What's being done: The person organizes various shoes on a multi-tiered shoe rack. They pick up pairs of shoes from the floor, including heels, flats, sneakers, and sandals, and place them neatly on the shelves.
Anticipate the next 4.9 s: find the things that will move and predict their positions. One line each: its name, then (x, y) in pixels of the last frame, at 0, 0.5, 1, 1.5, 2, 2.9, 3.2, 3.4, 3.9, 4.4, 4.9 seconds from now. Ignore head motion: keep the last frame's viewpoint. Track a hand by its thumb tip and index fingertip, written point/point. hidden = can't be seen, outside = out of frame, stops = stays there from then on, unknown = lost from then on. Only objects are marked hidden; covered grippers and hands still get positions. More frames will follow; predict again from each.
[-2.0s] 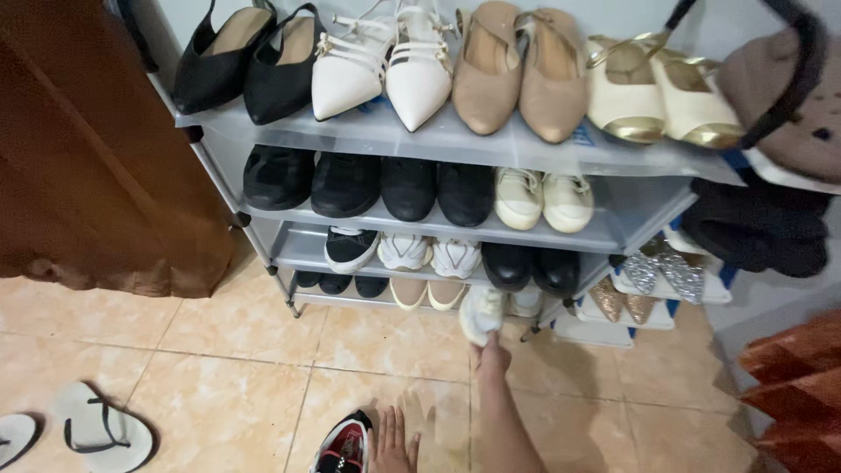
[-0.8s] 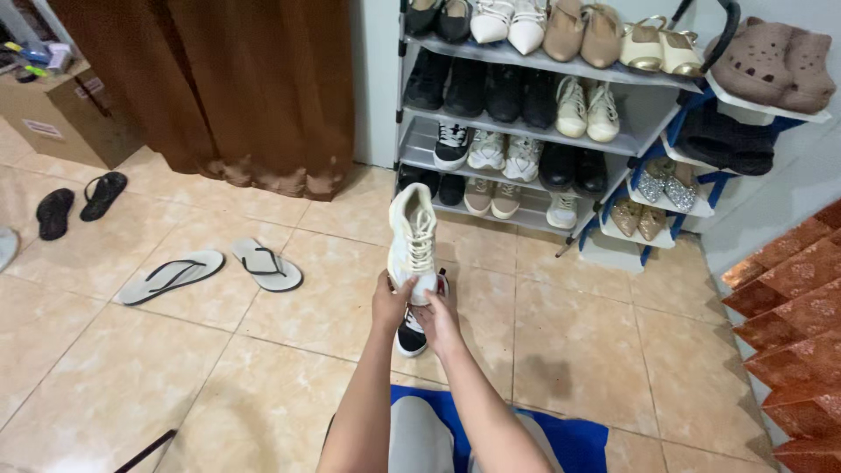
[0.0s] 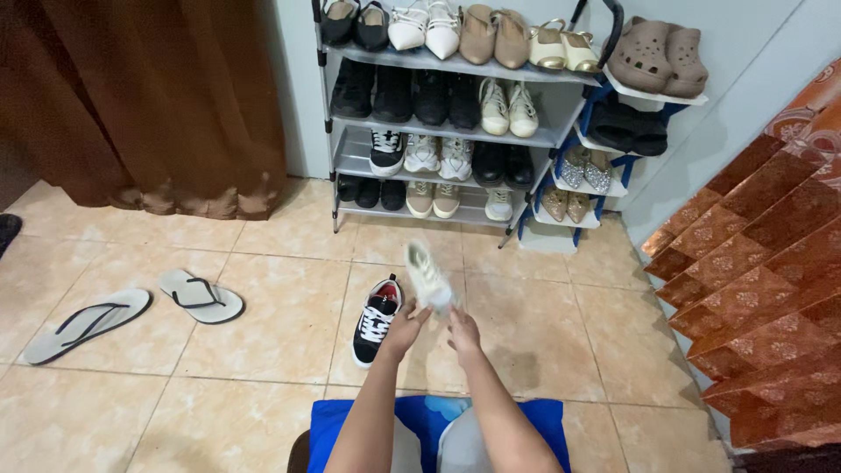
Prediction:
cream and grey sneaker: (428, 277) (547, 285) stops
cream and grey sneaker: (499, 204) (499, 204) (499, 204) (499, 204) (499, 204) (486, 225) (463, 236) (444, 232) (385, 247) (310, 238) (343, 314)
left hand: (430, 308)/(411, 299) (414, 304)/(387, 280) (423, 303)/(398, 278) (437, 296)/(414, 270) (451, 282)/(432, 265) (436, 292)/(420, 279) (450, 259)/(434, 252) (440, 261)/(424, 254) (369, 275)/(356, 265) (294, 280)/(280, 272) (338, 302)/(311, 290)
right hand: (451, 304)/(450, 310) (452, 311)/(476, 295) (446, 306)/(467, 280) (458, 291)/(476, 268) (477, 247)/(496, 237) (493, 234)/(490, 239) (467, 261)/(461, 263) (453, 262)/(445, 266) (382, 283)/(393, 261) (316, 288)/(326, 260) (345, 306)/(355, 280)

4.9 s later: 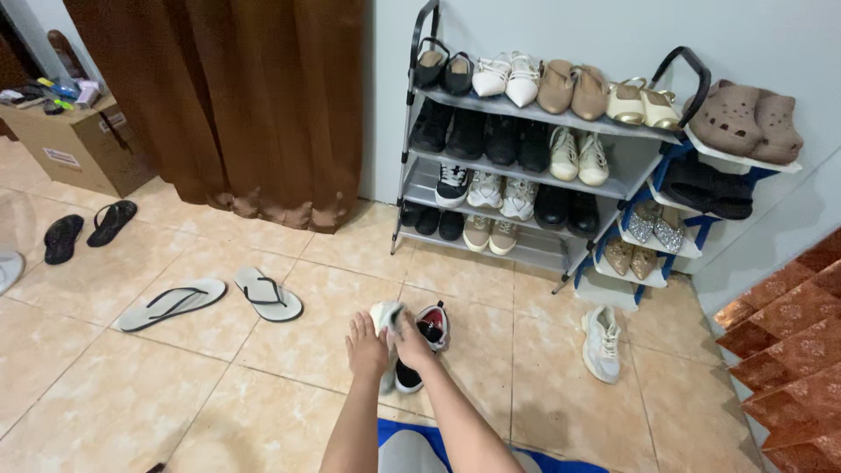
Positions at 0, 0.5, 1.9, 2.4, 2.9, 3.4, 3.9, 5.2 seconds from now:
white chunky running sneaker: (485, 189) (485, 189) (485, 189) (485, 189) (479, 205) (481, 208) (481, 219) (465, 249)
left hand: (385, 326)/(363, 310) (392, 332)/(371, 312) (472, 336)/(455, 315) (466, 306)/(451, 290) (472, 265)/(459, 251) (461, 261)/(446, 250) (463, 264)/(446, 253) (477, 282)/(446, 278)
right hand: (391, 331)/(404, 308) (402, 337)/(416, 308) (490, 340)/(515, 319) (486, 296)/(505, 278) (490, 218)/(487, 227) (488, 215)/(489, 221) (488, 237)/(490, 243) (489, 295)/(496, 291)

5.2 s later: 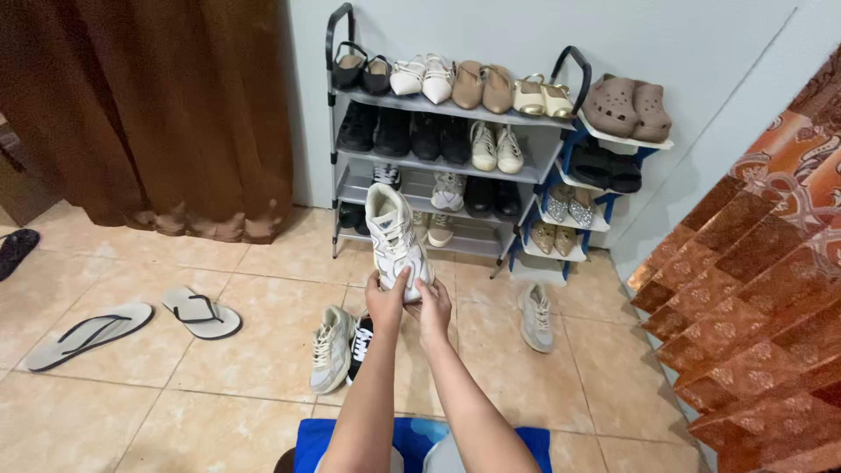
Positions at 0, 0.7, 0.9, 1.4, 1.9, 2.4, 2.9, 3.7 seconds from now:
white chunky running sneaker: (397, 240) (433, 340) stops
left hand: (407, 268)/(379, 269) (430, 303)/(412, 290) (421, 299)/(406, 289) (418, 298)/(397, 284) (401, 301)/(376, 289) (383, 304)/(359, 291) (410, 270)/(390, 257) (428, 260)/(412, 247)
right hand: (420, 280)/(428, 276) (464, 302)/(463, 297) (474, 314)/(476, 309) (466, 307)/(470, 299) (440, 299)/(454, 290) (419, 277)/(431, 270) (477, 221)/(496, 226) (481, 215)/(487, 226)

